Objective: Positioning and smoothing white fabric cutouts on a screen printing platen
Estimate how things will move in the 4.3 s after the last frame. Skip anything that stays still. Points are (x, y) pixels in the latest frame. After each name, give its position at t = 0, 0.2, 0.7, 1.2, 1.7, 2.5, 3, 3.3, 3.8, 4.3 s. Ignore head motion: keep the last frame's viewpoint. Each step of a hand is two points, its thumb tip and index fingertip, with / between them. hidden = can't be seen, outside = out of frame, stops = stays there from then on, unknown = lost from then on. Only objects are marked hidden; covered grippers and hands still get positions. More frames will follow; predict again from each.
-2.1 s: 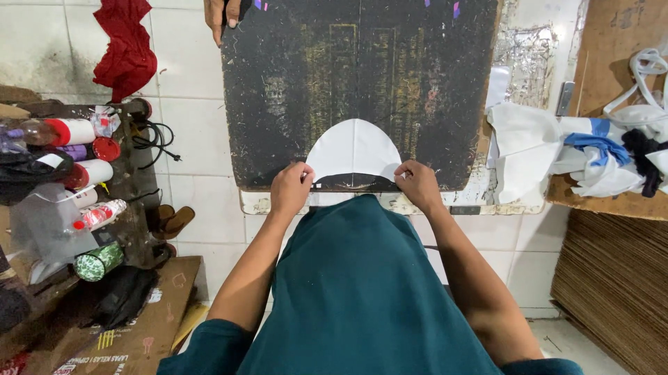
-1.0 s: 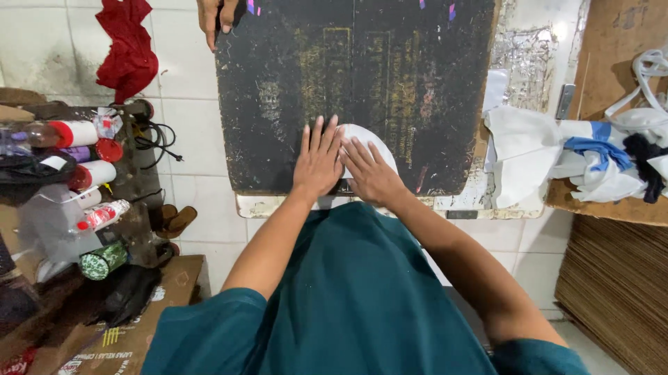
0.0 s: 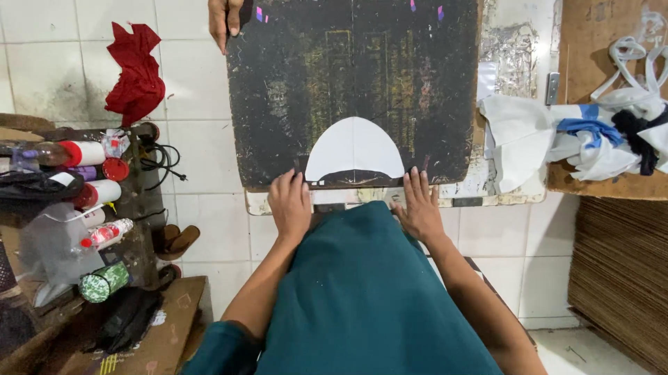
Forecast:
left hand: (305, 185)/(302, 176) (314, 178)/(305, 181) (307, 181)/(303, 180) (305, 181)/(302, 177) (309, 181)/(303, 173) (320, 190)/(311, 168) (340, 207)/(311, 179) (372, 196)/(360, 161) (393, 194)/(362, 169) (391, 195)/(361, 171)
right hand: (392, 205)/(405, 175) (392, 208)/(406, 179) (394, 213)/(404, 186) (395, 214)/(403, 186) (365, 205)/(362, 173) (358, 207)/(348, 171) (376, 215)/(373, 192) (494, 187)/(494, 180) (494, 191)/(510, 183) (541, 172)/(540, 166)

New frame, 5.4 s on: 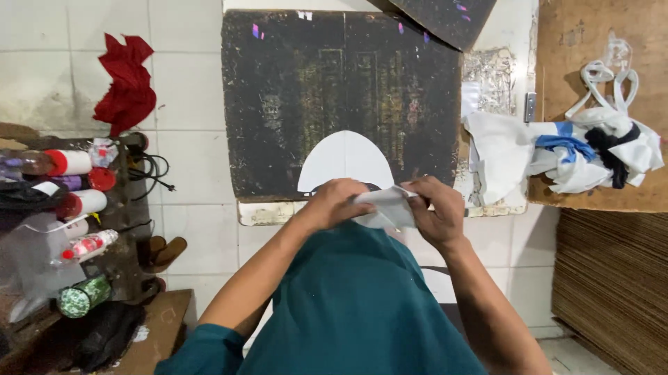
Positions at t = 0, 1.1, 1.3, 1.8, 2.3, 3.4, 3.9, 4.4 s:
white curved fabric cutout: (387, 205) (384, 99) (390, 109) (366, 48) (347, 42) (346, 56) (340, 57) (340, 57)
left hand: (374, 211)/(370, 203) (388, 103)/(380, 100) (373, 115)/(372, 117) (312, 45)/(319, 35) (311, 46)/(314, 54) (304, 71)/(301, 75) (351, 68)/(358, 38) (339, 86)/(320, 63)
right hand: (405, 191)/(403, 187) (395, 59)/(381, 71) (408, 76)/(405, 76) (427, 24)/(423, 29) (395, 47)/(395, 58) (395, 84)/(395, 83) (359, 90)/(355, 84) (333, 36)/(350, 5)

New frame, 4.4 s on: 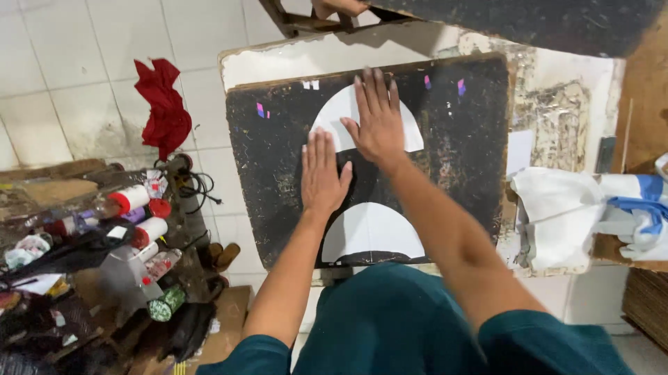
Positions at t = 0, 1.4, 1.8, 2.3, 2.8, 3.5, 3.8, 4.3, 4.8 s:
white curved fabric cutout: hidden hidden hidden hidden hidden (613, 321) outside outside (380, 364)
left hand: (351, 163)/(329, 135) (291, 282)/(253, 254) (307, 288)/(263, 282) (379, 297)/(369, 289) (382, 312)/(370, 300) (424, 338)/(422, 316) outside/(491, 364) outside/(412, 354) (383, 329)/(389, 320)
right hand: (338, 117)/(355, 76) (455, 270)/(479, 239) (487, 277)/(514, 249) (550, 271)/(555, 261) (534, 267)/(544, 263) (606, 288)/(607, 287) (474, 369)/(465, 368) (408, 365)/(406, 361) (394, 348)/(391, 344)

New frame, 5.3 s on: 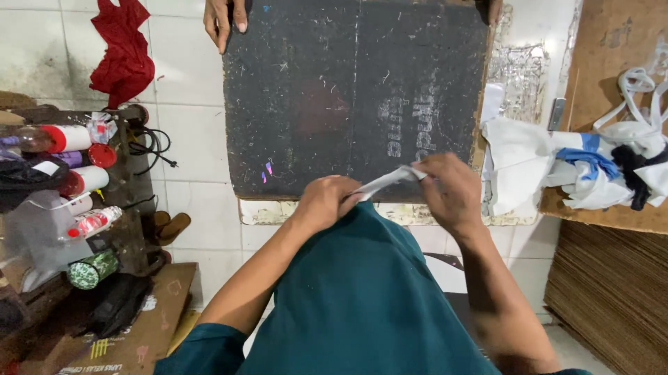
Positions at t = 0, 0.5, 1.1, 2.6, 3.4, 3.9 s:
white curved fabric cutout: (386, 182) (357, 113) (350, 150) (346, 157) stops
left hand: (360, 197)/(362, 194) (305, 145)/(316, 123) (308, 175)/(310, 170) (359, 201)/(363, 167) (345, 212)/(324, 171) (329, 221)/(308, 182)
right hand: (419, 172)/(414, 169) (419, 146)/(418, 143) (394, 184)/(396, 179) (373, 220)/(371, 184) (353, 189)/(373, 154) (375, 237)/(391, 204)

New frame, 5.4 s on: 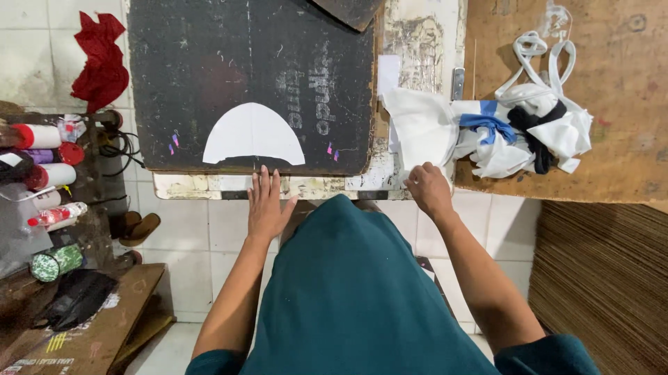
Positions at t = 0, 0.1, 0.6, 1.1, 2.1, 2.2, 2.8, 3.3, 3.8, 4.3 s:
white curved fabric cutout: hidden hidden (451, 153) (269, 176) (252, 76) (241, 88) (255, 74) outside (253, 17) (251, 17)
left hand: (296, 198)/(276, 173) (294, 200)/(276, 176) (297, 199)/(288, 174) (267, 192)/(267, 153) (231, 104)/(229, 55) (233, 100)/(240, 69) (197, 82)/(200, 83) outside (204, 32)/(206, 27) (202, 34)/(204, 30)
right hand: (406, 184)/(413, 180) (406, 184)/(412, 181) (455, 148)/(454, 141) (263, 176)/(261, 174) (248, 97)/(242, 90) (226, 86)/(222, 82) (300, 40)/(304, 52) outside (295, 40)/(296, 37) (296, 44)/(295, 40)

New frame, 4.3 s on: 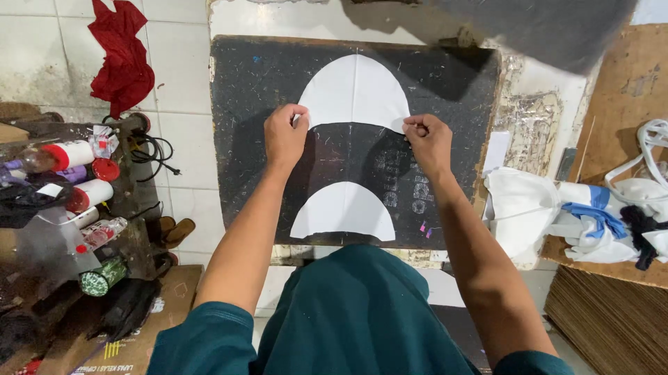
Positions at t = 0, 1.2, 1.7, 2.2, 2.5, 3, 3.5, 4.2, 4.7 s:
white curved fabric cutout: hidden hidden hidden hidden hidden hidden (504, 246) (504, 354) (418, 361)
left hand: (305, 118)/(306, 113) (347, 146)/(328, 104) (341, 136)/(323, 98) (308, 187)/(282, 159) (265, 285)/(256, 269) (359, 284)/(355, 280) (395, 336)/(394, 326) outside/(526, 359) (400, 347)/(400, 339)
right hand: (407, 129)/(406, 124) (347, 95)/(353, 51) (359, 129)/(384, 92) (409, 198)/(430, 168) (537, 268)/(538, 264) (483, 262)/(501, 258) (503, 255)/(503, 249) (512, 356)/(507, 350) outside

